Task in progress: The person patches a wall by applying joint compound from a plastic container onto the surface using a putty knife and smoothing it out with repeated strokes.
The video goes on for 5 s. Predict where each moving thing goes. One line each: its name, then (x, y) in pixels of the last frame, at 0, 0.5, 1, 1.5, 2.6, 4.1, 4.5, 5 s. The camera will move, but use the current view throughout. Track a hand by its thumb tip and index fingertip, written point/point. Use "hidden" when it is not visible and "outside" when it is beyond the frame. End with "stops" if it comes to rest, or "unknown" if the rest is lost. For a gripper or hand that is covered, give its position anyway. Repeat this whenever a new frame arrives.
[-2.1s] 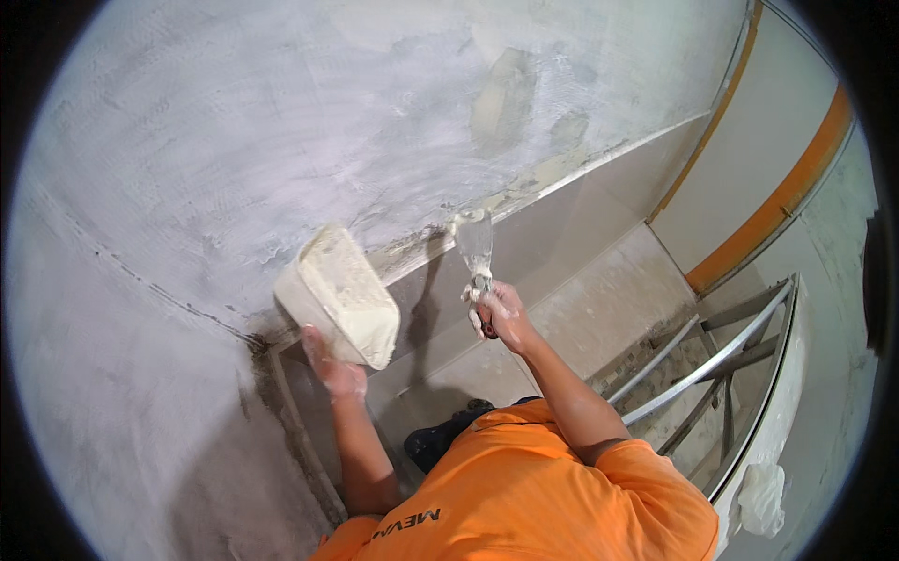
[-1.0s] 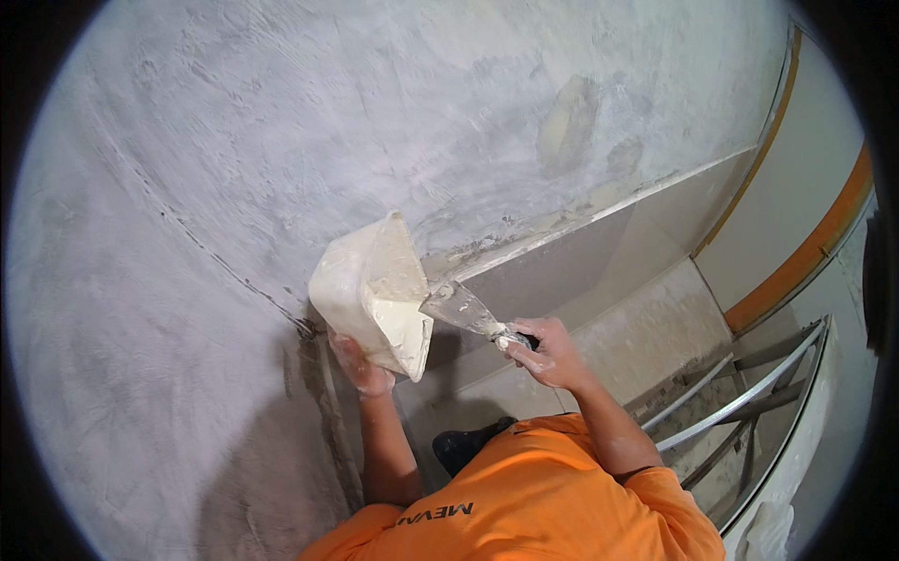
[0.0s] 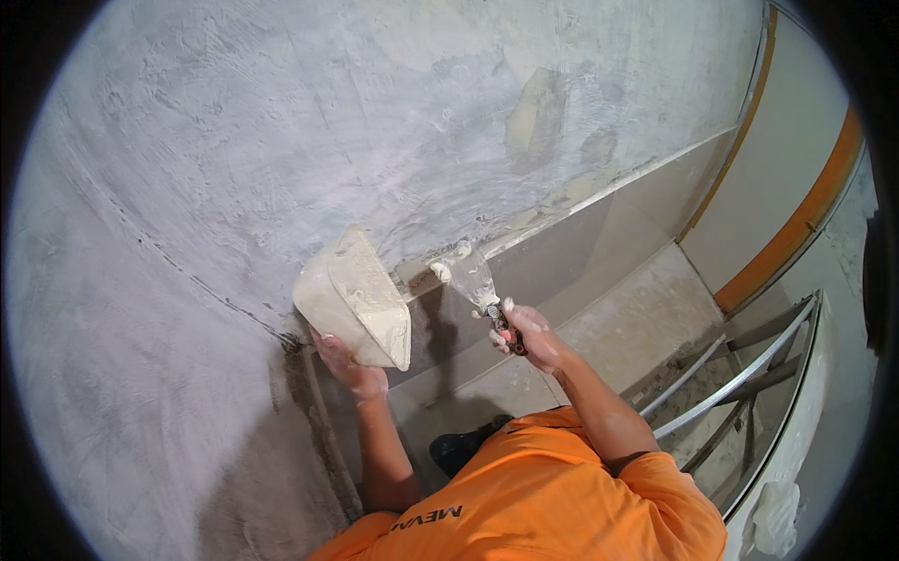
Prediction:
cream plastic tub of joint compound: (354, 299) (358, 299) (358, 298) (351, 301) (339, 304) (320, 303) (310, 303) (330, 311)
putty knife with dark handle: (486, 299) (508, 283) (492, 247) (502, 219) (529, 249) (524, 258) (417, 327) (552, 250)
left hand: (323, 339)/(321, 310) (327, 336)/(327, 305) (323, 339)/(325, 306) (315, 340)/(319, 305) (304, 343)/(312, 314) (282, 346)/(296, 319) (277, 348)/(296, 320) (290, 351)/(301, 326)
right hand: (499, 310)/(484, 320) (533, 294)/(526, 274) (525, 243)/(520, 233) (523, 207)/(523, 208) (543, 258)/(550, 252) (501, 283)/(513, 280) (411, 360)/(427, 346) (530, 268)/(539, 265)

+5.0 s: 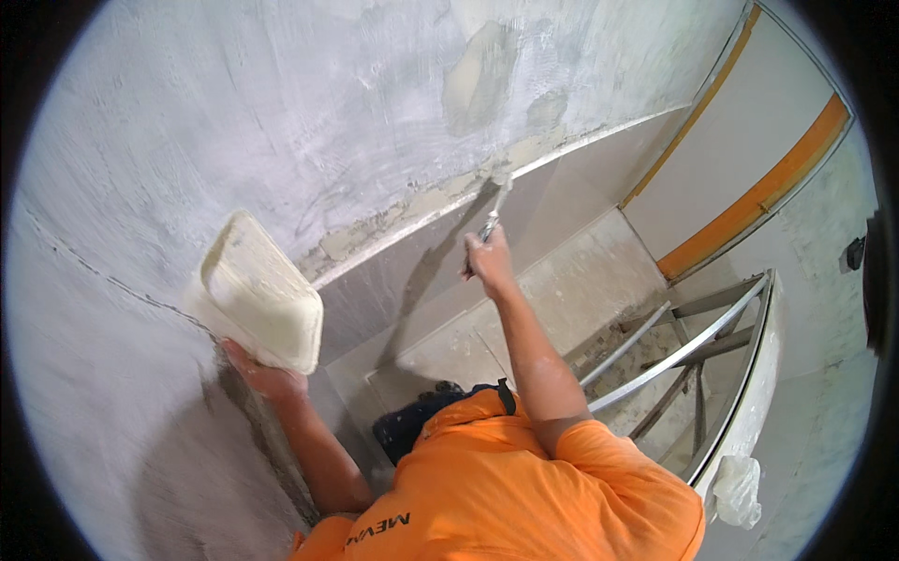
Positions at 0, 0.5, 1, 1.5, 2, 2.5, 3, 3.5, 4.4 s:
cream plastic tub of joint compound: (256, 295) (246, 294) (250, 306) (246, 297) (233, 312) (236, 297) (230, 314) (228, 315) (239, 312)
putty knife with dark handle: (493, 217) (358, 297) (472, 212) (400, 284) (373, 266) (357, 328) (362, 291) (454, 236) (496, 228)
left hand: (217, 345)/(228, 312) (287, 328)/(237, 321) (277, 334)/(224, 329) (229, 335)/(224, 320) (256, 348)/(208, 343) (260, 325)/(210, 326) (204, 363)/(209, 336) (213, 359)/(191, 351) (264, 342)/(212, 342)
right hand: (470, 236)/(479, 233) (353, 343)/(371, 319) (440, 232)/(452, 231) (400, 324)/(408, 297) (349, 299)/(365, 288) (375, 364)/(380, 342) (385, 302)/(386, 291) (474, 246)/(482, 236) (502, 242)/(509, 236)

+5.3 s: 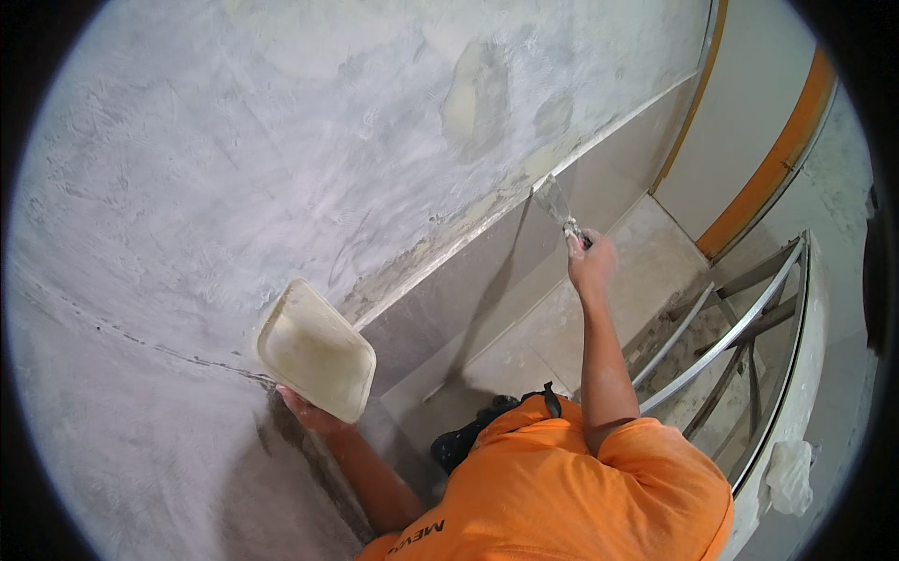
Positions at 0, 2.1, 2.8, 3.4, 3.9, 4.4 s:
cream plastic tub of joint compound: (315, 349) (299, 337) (324, 330) (349, 329) (327, 328) (397, 341)
putty knife with dark handle: (565, 220) (488, 306) (436, 339) (465, 327) (477, 327) (463, 370)
left hand: (282, 395)/(285, 362) (276, 399)/(279, 346) (310, 400)/(312, 346) (362, 397)/(330, 338) (312, 383)/(303, 345) (379, 366)/(364, 317)
right hand: (571, 239)/(577, 238) (483, 344)/(479, 325) (455, 355)/(446, 337) (464, 370)/(451, 357) (505, 346)/(485, 314) (490, 376)/(486, 368)

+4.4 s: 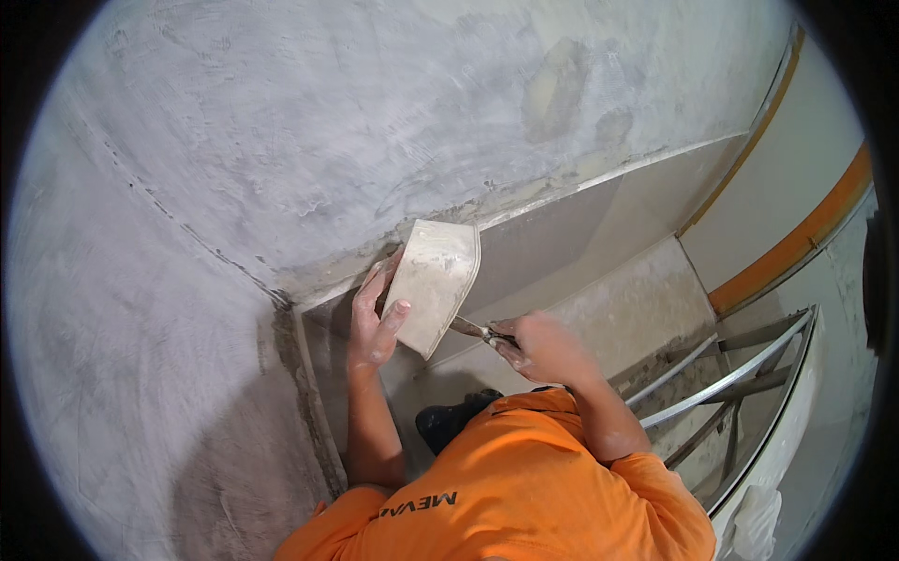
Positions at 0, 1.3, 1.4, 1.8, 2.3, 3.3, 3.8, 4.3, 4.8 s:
cream plastic tub of joint compound: (430, 285) (366, 271) (363, 273) (342, 276) (324, 283) (335, 274) (339, 270) (350, 272) (369, 266)
putty knife with dark handle: (482, 332) (494, 282) (491, 279) (480, 248) (498, 217) (535, 218) (465, 242) (590, 238) (493, 256)
left hand: (408, 301)/(400, 257) (322, 297)/(339, 273) (318, 299)/(336, 274) (300, 307)/(319, 277) (318, 314)/(299, 292) (292, 305)/(313, 275) (291, 304)/(313, 272) (306, 300)/(327, 270) (322, 289)/(347, 263)
right hand: (506, 343)/(503, 336) (511, 291)/(499, 296) (497, 286)/(493, 295) (499, 258)/(498, 241) (523, 224)/(522, 212) (549, 229)/(555, 222) (488, 255)/(496, 242) (592, 251)/(599, 250) (511, 271)/(521, 266)

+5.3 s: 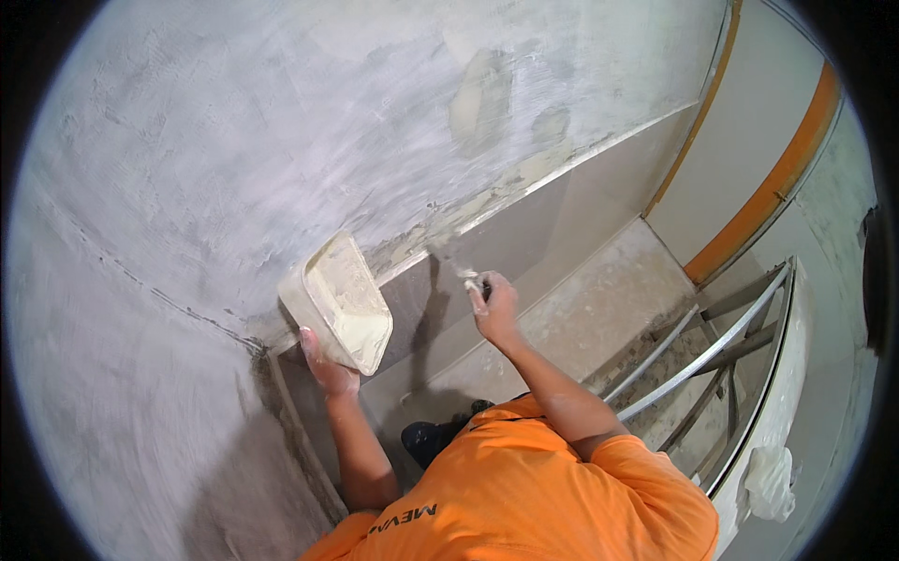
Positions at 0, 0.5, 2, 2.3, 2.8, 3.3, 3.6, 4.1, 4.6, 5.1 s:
cream plastic tub of joint compound: (337, 303) (344, 302) (342, 306) (386, 310) (384, 312) (353, 319) (341, 321) (366, 322) (345, 318) (336, 317)
putty knife with dark handle: (462, 272) (439, 301) (437, 294) (436, 275) (443, 295) (415, 325) (400, 311) (386, 343) (401, 327) (380, 355)
left hand: (297, 331)/(316, 302) (303, 328)/(316, 304) (299, 336)/(320, 303) (337, 320)/(359, 300) (333, 323)/(357, 304) (306, 341)/(326, 310) (301, 351)/(320, 320) (324, 336)/(347, 319) (302, 342)/(322, 312) (296, 343)/(310, 318)
right hand: (473, 289)/(481, 283) (448, 317)/(449, 299) (466, 322)/(447, 300) (462, 298)/(455, 273) (466, 312)/(458, 295) (441, 340)/(433, 321) (425, 331)/(421, 307) (420, 360)/(399, 335) (433, 352)/(416, 330) (410, 374)/(400, 355)

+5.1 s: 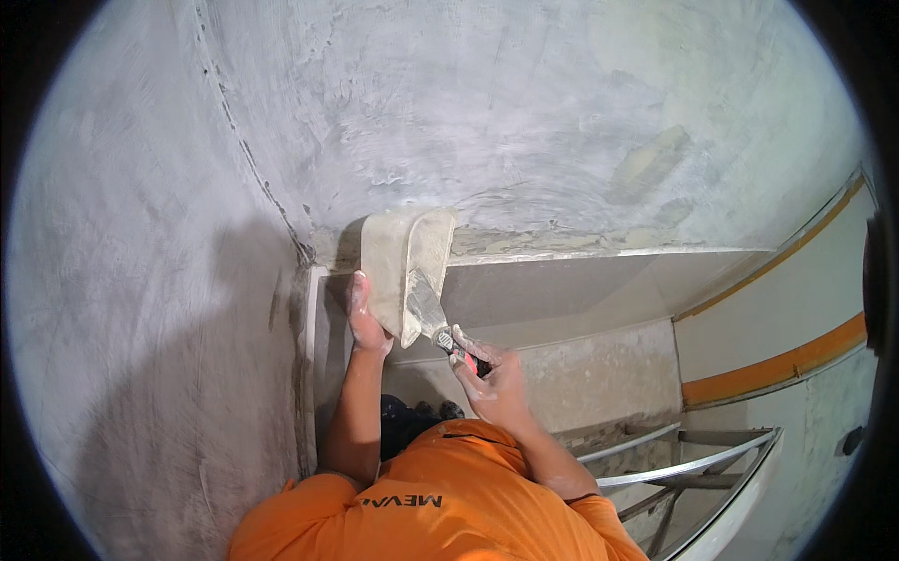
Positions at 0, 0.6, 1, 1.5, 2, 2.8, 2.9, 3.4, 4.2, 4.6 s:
cream plastic tub of joint compound: (406, 271) (442, 257) (450, 264) (450, 273) (429, 257) (383, 254) (385, 259) (414, 264) (424, 281) (418, 271)
putty knife with dark handle: (440, 332) (467, 341) (522, 310) (514, 327) (497, 326) (542, 329) (542, 330) (521, 277) (513, 287) (464, 315)
left hand: (354, 274)/(378, 257) (402, 270)/(412, 240) (393, 271)/(424, 251) (395, 277)/(426, 259) (374, 279)/(404, 252) (312, 262)/(353, 231) (319, 262)/(360, 237) (352, 269)/(390, 241) (359, 279)/(403, 254) (354, 272)/(379, 249)
right hand: (461, 365)/(458, 342) (500, 363)/(474, 342) (533, 359)/(539, 319) (531, 364)/(539, 329) (529, 363)/(524, 333) (564, 365)/(566, 342) (578, 360)/(580, 334) (557, 316)/(563, 285) (542, 324)/(551, 300) (505, 359)/(497, 325)

